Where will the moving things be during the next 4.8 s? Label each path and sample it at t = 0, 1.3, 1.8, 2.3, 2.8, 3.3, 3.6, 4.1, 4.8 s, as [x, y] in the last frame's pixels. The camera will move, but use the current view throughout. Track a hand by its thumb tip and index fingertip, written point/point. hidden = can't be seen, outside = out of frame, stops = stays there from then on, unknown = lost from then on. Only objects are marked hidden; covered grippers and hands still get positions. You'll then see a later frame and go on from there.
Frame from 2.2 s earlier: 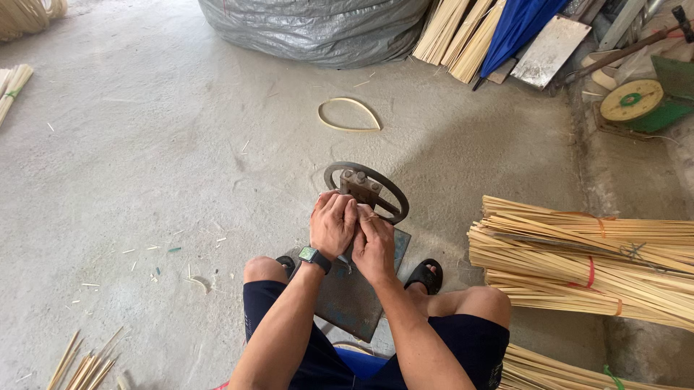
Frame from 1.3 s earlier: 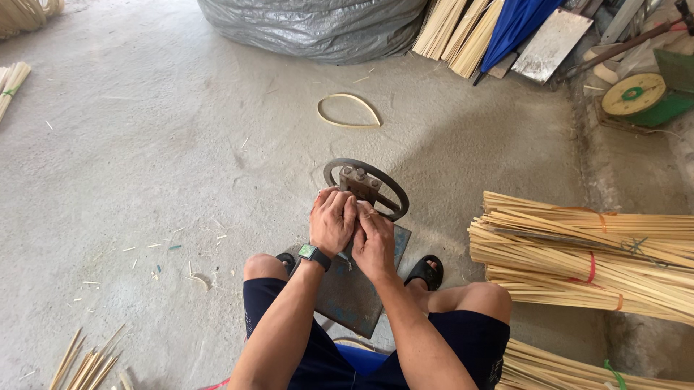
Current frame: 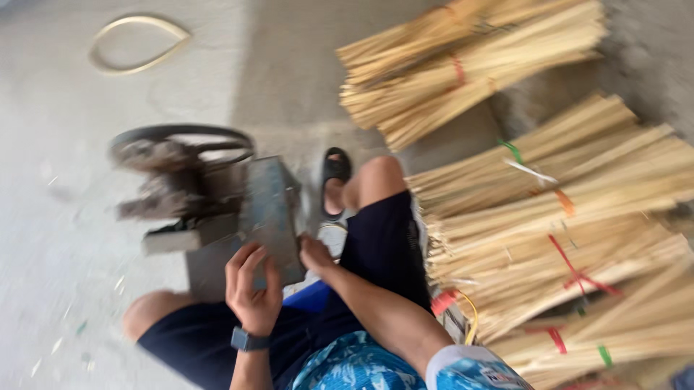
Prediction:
bundle of bamboo strips: [558, 206] [582, 234] [491, 150] [338, 241] [333, 232] [347, 229] [353, 232] [353, 229] [368, 230]
orange plastic tie: [564, 203] [587, 232] [494, 188] [304, 254] [304, 239] [309, 234] [314, 231] [328, 270] [327, 257]
left hand: [267, 259]/[262, 249] [322, 247]/[320, 246] [347, 264]/[329, 231] [234, 273]/[245, 261] [279, 281]/[296, 275] [294, 256]/[287, 221] [294, 258]/[289, 227] [296, 258]/[290, 227] [295, 257]/[293, 240]
right hand: [301, 237]/[296, 237] [537, 227]/[568, 251] [480, 230]/[492, 180] [344, 241]/[320, 227] [327, 240]/[318, 225] [323, 213]/[334, 216] [336, 195]/[336, 189] [336, 261]/[339, 249] [348, 324]/[343, 302]

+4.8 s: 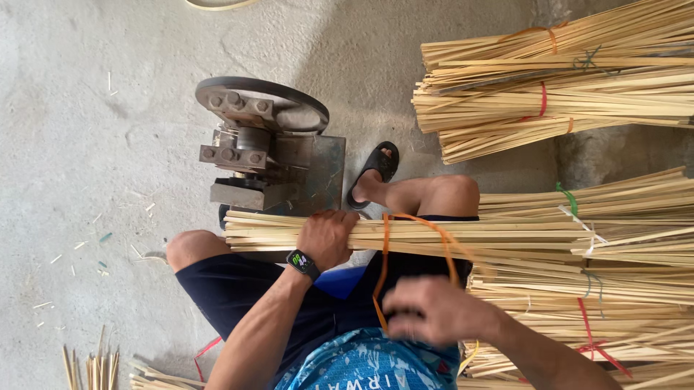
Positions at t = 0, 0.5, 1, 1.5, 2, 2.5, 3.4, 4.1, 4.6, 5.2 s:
bundle of bamboo strips: [418, 236] [416, 241] [415, 240] [405, 245] [405, 245] [405, 245] [410, 265] [403, 260] stops
orange plastic tie: [387, 255] [410, 222] [505, 173] stops
left hand: [347, 238]/[352, 222] [344, 249]/[354, 215] [360, 235]/[368, 213] [261, 217]/[223, 200] [244, 164]/[252, 179] [236, 171]/[243, 186] [334, 268]/[342, 265] [324, 259]/[326, 259] [269, 257]/[274, 256] [191, 193]/[193, 187]
right hand: [395, 332]/[392, 306] [455, 194]/[455, 190] [422, 262]/[417, 204] [347, 170]/[350, 188] [340, 174]/[353, 192] [337, 183]/[344, 191] [366, 261]/[374, 247] [370, 230]/[372, 224] [378, 237]/[381, 230] [419, 193]/[416, 189]

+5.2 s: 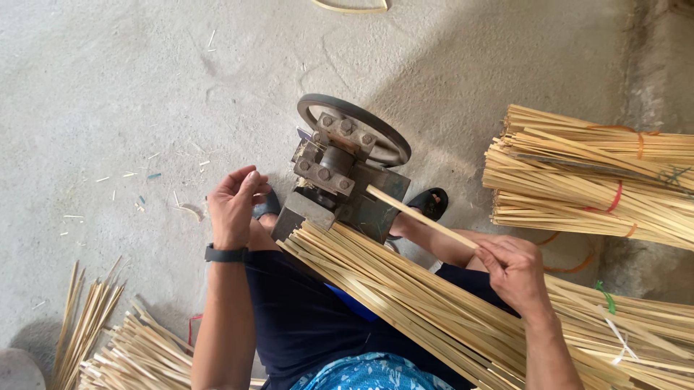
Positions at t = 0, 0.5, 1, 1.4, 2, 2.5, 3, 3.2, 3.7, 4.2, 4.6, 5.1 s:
bamboo strip: [488, 251] [386, 202] [156, 90] [189, 100] [217, 102] [228, 96] [222, 98] [186, 102] hidden hidden hidden hidden
bamboo strip: hidden hidden hidden hidden [490, 248] [374, 191] [155, 87] [151, 105] hidden hidden hidden hidden
bamboo strip: hidden hidden hidden hidden hidden hidden hidden [476, 275] [491, 256] [298, 156] [154, 95] hidden
bamboo strip: hidden hidden hidden hidden hidden hidden hidden hidden hidden hidden [469, 279] [489, 257]
handful of split bamboo strips: hidden hidden hidden hidden hidden hidden hidden hidden [217, 109] [235, 109] [222, 109] [208, 107]
left hand: [254, 174]/[256, 168] [269, 142]/[266, 134] [257, 125]/[266, 117] [223, 127]/[236, 115] [240, 125]/[255, 122] [262, 127]/[270, 128] [243, 121]/[262, 126] [214, 124]/[237, 125] [245, 125]/[257, 128] [259, 126]/[272, 131] [240, 124]/[259, 128] [233, 123]/[250, 128]
right hand: [475, 251]/[472, 245] [445, 233]/[445, 222] [426, 282]/[430, 275] [439, 277]/[442, 268] [487, 258]/[485, 248] [449, 237]/[452, 221] [445, 273]/[446, 270] [470, 272]/[468, 265] [460, 249]/[460, 235] [450, 251]/[456, 233] [449, 278]/[449, 274] [462, 246]/[463, 235]

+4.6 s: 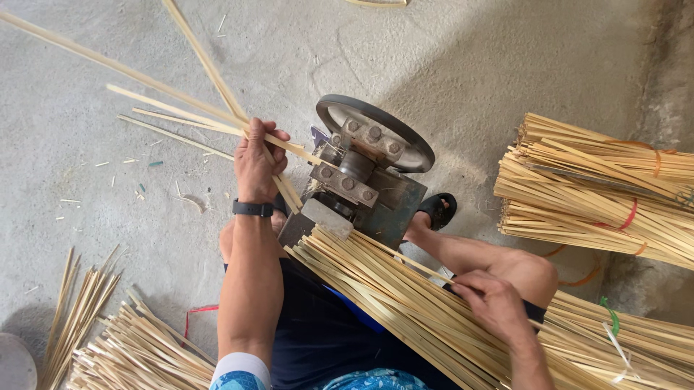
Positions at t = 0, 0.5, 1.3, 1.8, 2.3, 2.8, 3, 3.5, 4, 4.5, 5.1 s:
bamboo strip: [477, 292] [500, 273] [167, 78] hidden hidden hidden hidden hidden hidden hidden hidden
bamboo strip: hidden hidden hidden [489, 296] [479, 262] [255, 124] [180, 83] hidden hidden hidden hidden
bamboo strip: hidden hidden hidden hidden hidden hidden [479, 302] [500, 266] [363, 192] [165, 101] hidden
bamboo strip: hidden hidden hidden hidden hidden hidden hidden hidden hidden [500, 281] [419, 221]
handful of split bamboo strips: [233, 106] [219, 104] [240, 105] [193, 101] [232, 104] [247, 106] [244, 105] [186, 102] [237, 104] [221, 103] [220, 109]
left hand: [251, 122]/[270, 128] [244, 122]/[260, 127] [260, 124]/[277, 130] [221, 125]/[246, 127] [267, 127]/[274, 129] [269, 124]/[285, 133] [265, 123]/[282, 131] [224, 124]/[248, 131] [265, 125]/[279, 137] [242, 122]/[261, 130] [243, 122]/[257, 130]
right hand: [457, 290]/[456, 285] [472, 259]/[474, 248] [455, 292]/[455, 291] [472, 295]/[470, 287] [481, 268]/[480, 260] [457, 290]/[462, 276] [461, 296]/[461, 289] [498, 272]/[497, 267] [473, 269]/[480, 250] [492, 286]/[491, 276] [472, 262]/[477, 243]

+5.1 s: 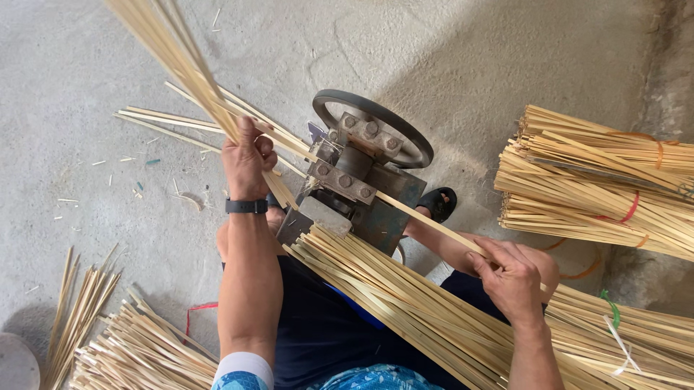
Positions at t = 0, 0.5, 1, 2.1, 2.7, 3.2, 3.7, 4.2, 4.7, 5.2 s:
bamboo strip: [418, 216] [168, 94] [171, 96] hidden hidden hidden hidden hidden hidden hidden
bamboo strip: hidden hidden hidden [408, 210] [112, 87] hidden hidden hidden hidden hidden
handful of split bamboo strips: [215, 106] [227, 103] [221, 101] [228, 106] [193, 105] [121, 247] [169, 243] stops
bamboo strip: hidden hidden hidden hidden [477, 276] [481, 269] [495, 255] [500, 243] [413, 208] [193, 88]
left hand: [238, 118]/[252, 126] [247, 114]/[263, 123] [241, 113]/[257, 122] [254, 120]/[265, 128] [206, 111]/[226, 116] [171, 257]/[165, 274] [321, 255]/[326, 252] [369, 283]/[377, 274] [270, 135]/[254, 127] [263, 117]/[281, 110]
right hand: [471, 255]/[476, 237] [444, 297]/[449, 283] [465, 284]/[470, 273] [471, 249]/[474, 239] [468, 274]/[470, 269] [480, 270]/[484, 265] [508, 260]/[511, 258] [498, 249]/[504, 239] [462, 244]/[466, 230] [467, 277]/[469, 270]

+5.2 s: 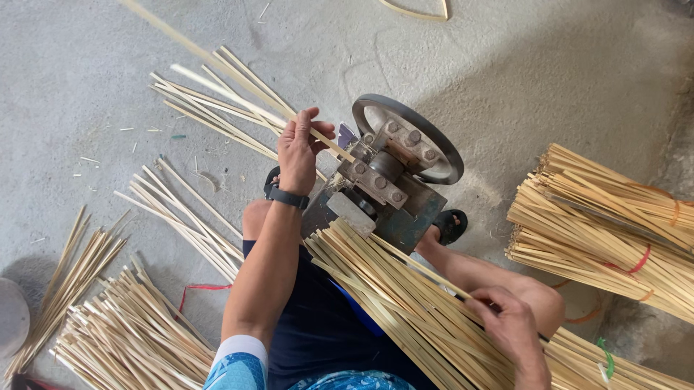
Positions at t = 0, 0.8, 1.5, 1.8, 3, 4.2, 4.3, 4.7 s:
bamboo strip: [239, 78] [249, 90] [266, 80] hidden hidden hidden hidden hidden
bamboo strip: [483, 303] [499, 281] [262, 92] [195, 66] hidden hidden hidden hidden
bamboo strip: hidden hidden [493, 299] [503, 284] hidden hidden hidden hidden
bamboo strip: hidden hidden hidden hidden [517, 290] [199, 62] [210, 71] hidden
bamboo strip: hidden hidden hidden hidden hidden [493, 311] [500, 309] [511, 293]
handful of split bamboo strips: hidden hidden hidden hidden [230, 86] [258, 89] [245, 90] [262, 96]
left hand: [300, 116]/[317, 112] [271, 109]/[289, 107] [291, 111]/[308, 114] [255, 107]/[278, 109] [254, 105]/[276, 110] [270, 104]/[289, 107] [260, 104]/[280, 106] [279, 110]/[294, 113]
right hand: [471, 305]/[473, 299] [496, 279]/[496, 274] [482, 300]/[484, 293] [496, 281]/[497, 276] [510, 298]/[513, 285] [483, 312]/[486, 302] [496, 314]/[498, 305] [512, 298]/[516, 291]

